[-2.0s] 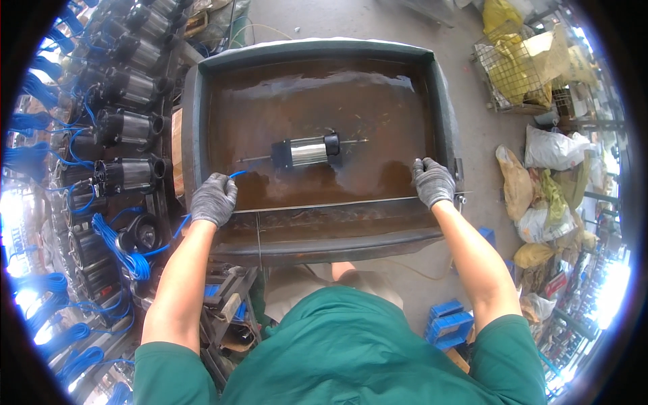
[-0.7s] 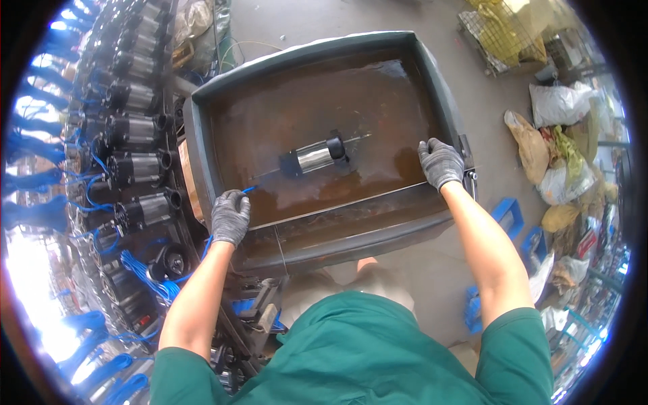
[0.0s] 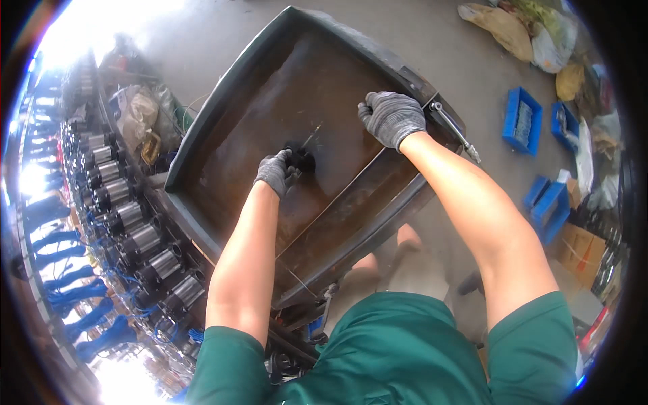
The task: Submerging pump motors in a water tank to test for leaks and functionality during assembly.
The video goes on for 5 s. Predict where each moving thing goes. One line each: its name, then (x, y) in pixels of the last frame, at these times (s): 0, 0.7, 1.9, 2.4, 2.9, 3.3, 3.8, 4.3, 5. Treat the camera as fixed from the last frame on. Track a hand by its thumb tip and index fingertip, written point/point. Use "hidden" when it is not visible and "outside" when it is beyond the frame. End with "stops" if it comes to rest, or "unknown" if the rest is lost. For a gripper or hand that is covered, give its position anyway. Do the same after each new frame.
steel and black pump motor: (298, 162) (299, 180) (294, 189) (287, 192) (248, 251) (295, 273) (326, 251) (319, 260) (326, 254)
metal T-handle test fitting: hidden hidden hidden hidden (205, 285) (258, 312) (272, 297) (273, 296) (291, 276)
metal T-handle test fitting: (312, 136) (318, 160) (315, 169) (309, 169) (284, 229) (334, 239) (365, 202) hidden hidden
left hand: (291, 149)/(288, 155) (288, 189)/(280, 192) (285, 198)/(275, 203) (273, 201)/(267, 208) (251, 265)/(241, 271) (326, 271)/(314, 280) (298, 275)/(285, 271) (269, 303)/(265, 299) (273, 274)/(285, 280)
right hand: (363, 105)/(374, 108) (361, 107)/(370, 109) (362, 106)/(371, 108) (362, 105)/(370, 107) (321, 193)/(301, 173) (358, 215)/(344, 214) (369, 205)/(361, 195) (312, 247)/(314, 238) (327, 241)/(320, 234)

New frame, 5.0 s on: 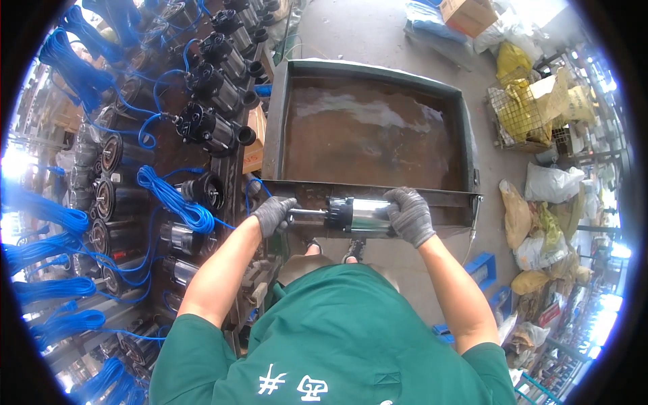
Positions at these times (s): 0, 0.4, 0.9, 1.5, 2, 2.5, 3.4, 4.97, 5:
metal T-handle test fitting: (306, 212) (308, 211) (310, 211) (309, 212) (306, 212) (297, 200) (288, 191) stops
left hand: (296, 197)/(298, 211) (297, 216)/(295, 206) (297, 214)/(296, 201) (296, 210)/(294, 209) (293, 199)/(293, 199) (274, 197)/(279, 209) (285, 200)/(279, 208) (318, 194)/(323, 194) (318, 193)/(322, 194)
right hand: (391, 204)/(388, 197) (391, 203)/(389, 198) (392, 203)/(389, 198) (391, 202)/(388, 199) (390, 202)/(388, 198) (389, 201)/(387, 198) (387, 200)/(385, 197) (410, 203)/(411, 209) (409, 205)/(408, 215)

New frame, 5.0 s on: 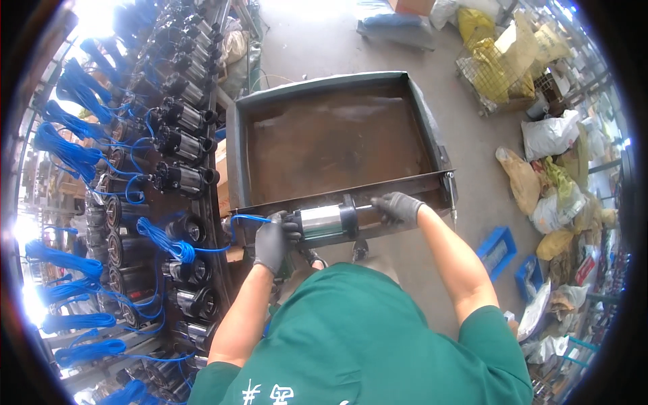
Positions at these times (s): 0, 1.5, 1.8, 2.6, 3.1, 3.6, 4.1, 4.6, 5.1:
steel and black pump motor: (322, 222) (312, 226) (314, 225) (327, 220) (329, 219) (427, 211) (423, 211) (379, 212) (301, 221)
metal T-handle test fitting: (366, 207) (372, 208) (371, 208) (366, 208) (374, 201) (427, 189) (447, 192) (449, 193) hidden
left hand: (277, 212)/(285, 212) (286, 213)/(295, 215) (282, 212)/(293, 216) (275, 213)/(285, 218) (272, 212)/(282, 219) (277, 215)/(298, 228) (290, 216)/(313, 217) (302, 219)/(318, 218) (235, 221)/(250, 220)
right hand: (373, 202)/(378, 212) (377, 217)/(368, 200) (367, 219)/(379, 215) (371, 215)/(369, 213) (382, 205)/(379, 198) (433, 201)/(433, 196) (448, 204)/(449, 201) (401, 208)/(402, 201) (342, 215)/(353, 200)

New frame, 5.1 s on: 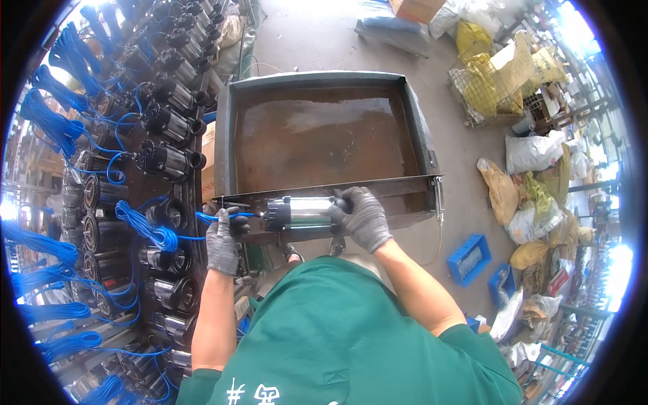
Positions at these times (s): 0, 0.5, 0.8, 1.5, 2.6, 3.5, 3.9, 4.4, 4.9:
steel and black pump motor: (307, 213) (364, 210) (361, 201) (335, 197) (130, 279) (140, 280) stops
coiled blue power cable: (147, 227) (147, 227) (147, 227) (150, 220) hidden (54, 302) (50, 333) (61, 333) (46, 291)
left hand: (221, 208)/(237, 209) (291, 198)/(309, 203) (263, 210)/(283, 218) (157, 222)/(145, 219) (124, 386)/(112, 394) (106, 313)/(87, 305) (76, 332)/(63, 331) (94, 336)/(79, 334) (104, 306)/(94, 300)
right hand: (333, 210)/(344, 196) (384, 203)/(383, 197) (387, 201)/(382, 196) (375, 201)/(361, 183) (134, 264)/(144, 269) (160, 248)/(161, 239) (204, 214)/(211, 214) (227, 205)/(233, 209) (287, 188)/(286, 194)

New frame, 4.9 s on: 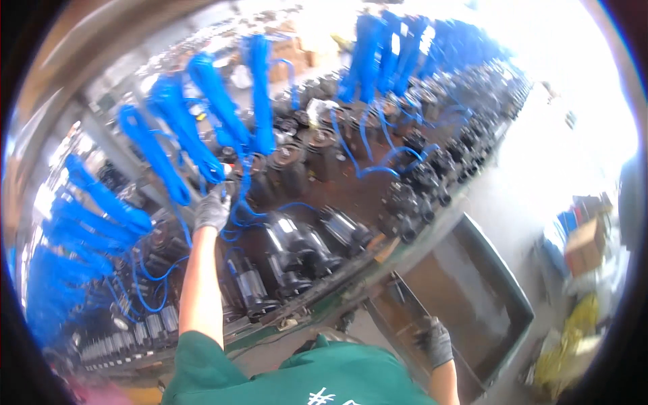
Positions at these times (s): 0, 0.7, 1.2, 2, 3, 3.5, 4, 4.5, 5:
steel and black pump motor: (402, 208) (404, 208) (429, 300) (423, 359) (419, 370) (422, 366) stops
coiled blue power cable: (372, 59) (372, 59) (372, 59) (372, 59) (371, 53) (388, 39) (389, 149) (391, 179) (390, 190)
left hand: (226, 196)/(223, 181) (399, 170)/(401, 189) (440, 252)/(433, 284) (390, 144)/(382, 143) (385, 88)/(363, 73) (393, 85)/(373, 65) (400, 165)/(392, 155) (398, 175)/(383, 166) (371, 87)/(342, 68)
right hand: (434, 319)/(424, 319) (434, 351)/(421, 352) (429, 330)/(432, 318) (440, 375)/(442, 365) (437, 384)/(440, 374) (443, 378)/(445, 369) stops

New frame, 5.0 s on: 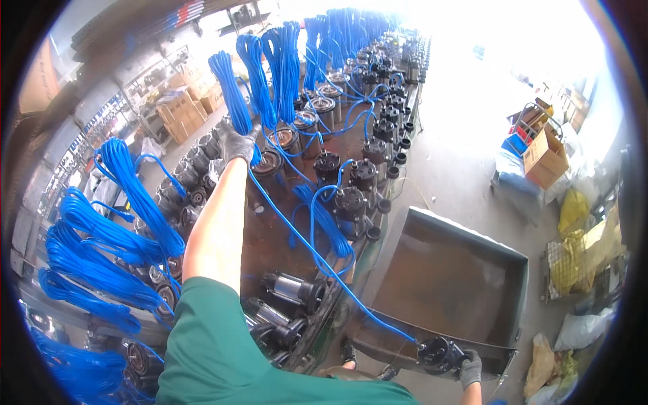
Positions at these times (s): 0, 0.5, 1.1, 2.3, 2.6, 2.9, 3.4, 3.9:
steel and black pump motor: (441, 355) (445, 353) (440, 348) (418, 349) (417, 349) (409, 346) stops
coiled blue power cable: (234, 103) (248, 98) (290, 303) (294, 309) stops
metal T-handle test fitting: hidden hidden hidden hidden hidden (499, 364) (497, 363) (442, 364)
left hand: (257, 127)/(221, 120) (269, 121)/(263, 110) (307, 301)/(303, 300) (361, 337)/(361, 330) (393, 351)/(383, 340) (394, 356)/(381, 337) stops
right hand: (464, 361)/(462, 352) (466, 361)/(463, 350) (462, 356)/(460, 346) (438, 353)/(445, 346) (456, 364)/(462, 357) (490, 382)/(496, 383) (492, 367)/(493, 367) (451, 367)/(448, 364)

